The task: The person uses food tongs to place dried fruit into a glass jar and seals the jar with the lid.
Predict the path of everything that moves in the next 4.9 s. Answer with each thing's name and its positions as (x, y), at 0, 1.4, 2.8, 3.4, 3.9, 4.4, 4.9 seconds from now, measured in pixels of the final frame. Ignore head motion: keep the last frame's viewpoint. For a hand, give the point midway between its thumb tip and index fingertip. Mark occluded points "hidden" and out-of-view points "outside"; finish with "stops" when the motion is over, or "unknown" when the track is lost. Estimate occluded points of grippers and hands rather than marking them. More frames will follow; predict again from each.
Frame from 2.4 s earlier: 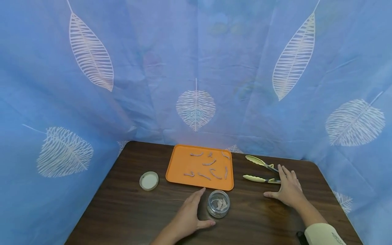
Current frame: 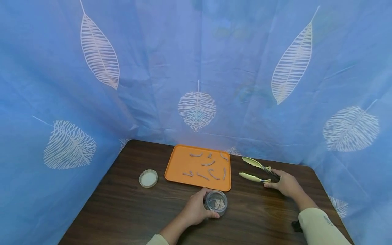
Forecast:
yellow-tipped metal food tongs: (266, 175) (243, 180) (246, 184) (250, 190) (255, 200) (256, 210) (258, 218)
curved dried fruit strip: (212, 176) (212, 176) (215, 174) (218, 177) (220, 184) (219, 192) (218, 200)
right hand: (272, 177) (248, 182) (253, 185) (258, 193) (263, 204) (265, 215) (264, 223)

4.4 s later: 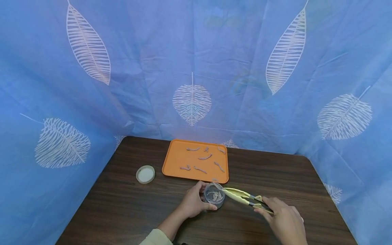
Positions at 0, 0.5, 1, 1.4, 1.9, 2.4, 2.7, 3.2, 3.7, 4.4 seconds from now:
yellow-tipped metal food tongs: (254, 201) (255, 208) (252, 207) (248, 205) (246, 202) (246, 197) (246, 194) (243, 187) (239, 183) (235, 181)
curved dried fruit strip: (217, 185) (215, 193) (213, 193) (213, 196) hidden hidden hidden hidden hidden hidden
right hand: (262, 205) (262, 213) (257, 209) (254, 208) (253, 207) (251, 201) (251, 196) (247, 188) (245, 187) (242, 186)

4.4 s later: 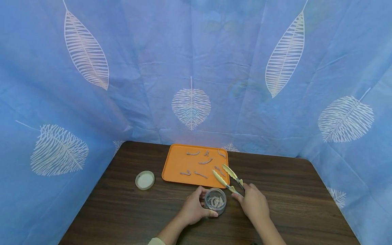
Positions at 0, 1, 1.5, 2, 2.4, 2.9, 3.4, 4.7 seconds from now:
yellow-tipped metal food tongs: (236, 186) (236, 182) (238, 182) (238, 183) (239, 187) (240, 190) (241, 195) (243, 212)
thin dried fruit strip: (220, 171) (218, 171) (217, 170) (216, 167) (217, 168) (216, 169) (216, 172) (213, 188)
right hand: (243, 190) (244, 187) (245, 187) (246, 188) (246, 190) (246, 193) (248, 198) (250, 217)

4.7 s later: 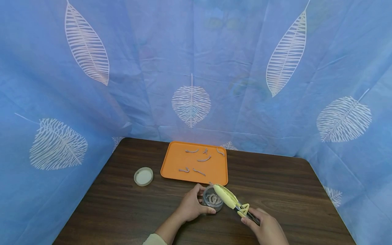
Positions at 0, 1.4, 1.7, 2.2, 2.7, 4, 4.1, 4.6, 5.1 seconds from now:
yellow-tipped metal food tongs: (241, 210) (241, 212) (241, 209) (242, 201) (241, 186) (237, 165) (236, 165) (235, 163) (233, 162)
right hand: (248, 214) (246, 216) (244, 214) (245, 206) (243, 193) (243, 169) (243, 169) (241, 167) (239, 169)

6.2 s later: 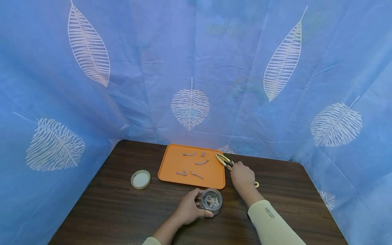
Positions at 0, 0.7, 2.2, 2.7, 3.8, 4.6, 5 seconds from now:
yellow-tipped metal food tongs: (230, 165) (232, 167) (236, 176) (236, 182) (236, 204) (241, 218) (242, 222)
short dried fruit strip: (217, 154) (217, 151) (217, 155) (215, 159) (214, 174) (216, 187) hidden
right hand: (237, 172) (239, 172) (242, 180) (242, 186) (244, 208) (247, 222) (248, 226)

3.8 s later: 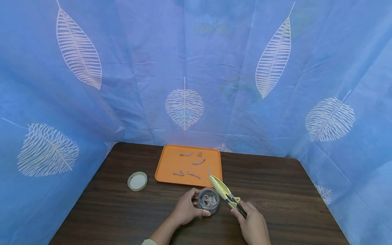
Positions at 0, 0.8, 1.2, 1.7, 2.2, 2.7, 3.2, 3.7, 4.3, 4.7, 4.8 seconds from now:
yellow-tipped metal food tongs: (233, 202) (238, 216) (240, 220) (241, 220) (241, 214) (241, 203) (232, 187) (224, 179) (220, 178) (220, 182) (219, 184)
short dried fruit strip: (209, 173) (212, 186) hidden hidden hidden hidden hidden hidden hidden hidden hidden
right hand: (241, 206) (245, 219) (246, 223) (246, 224) (248, 218) (248, 206) (239, 191) (232, 182) (228, 181) (227, 186) (227, 186)

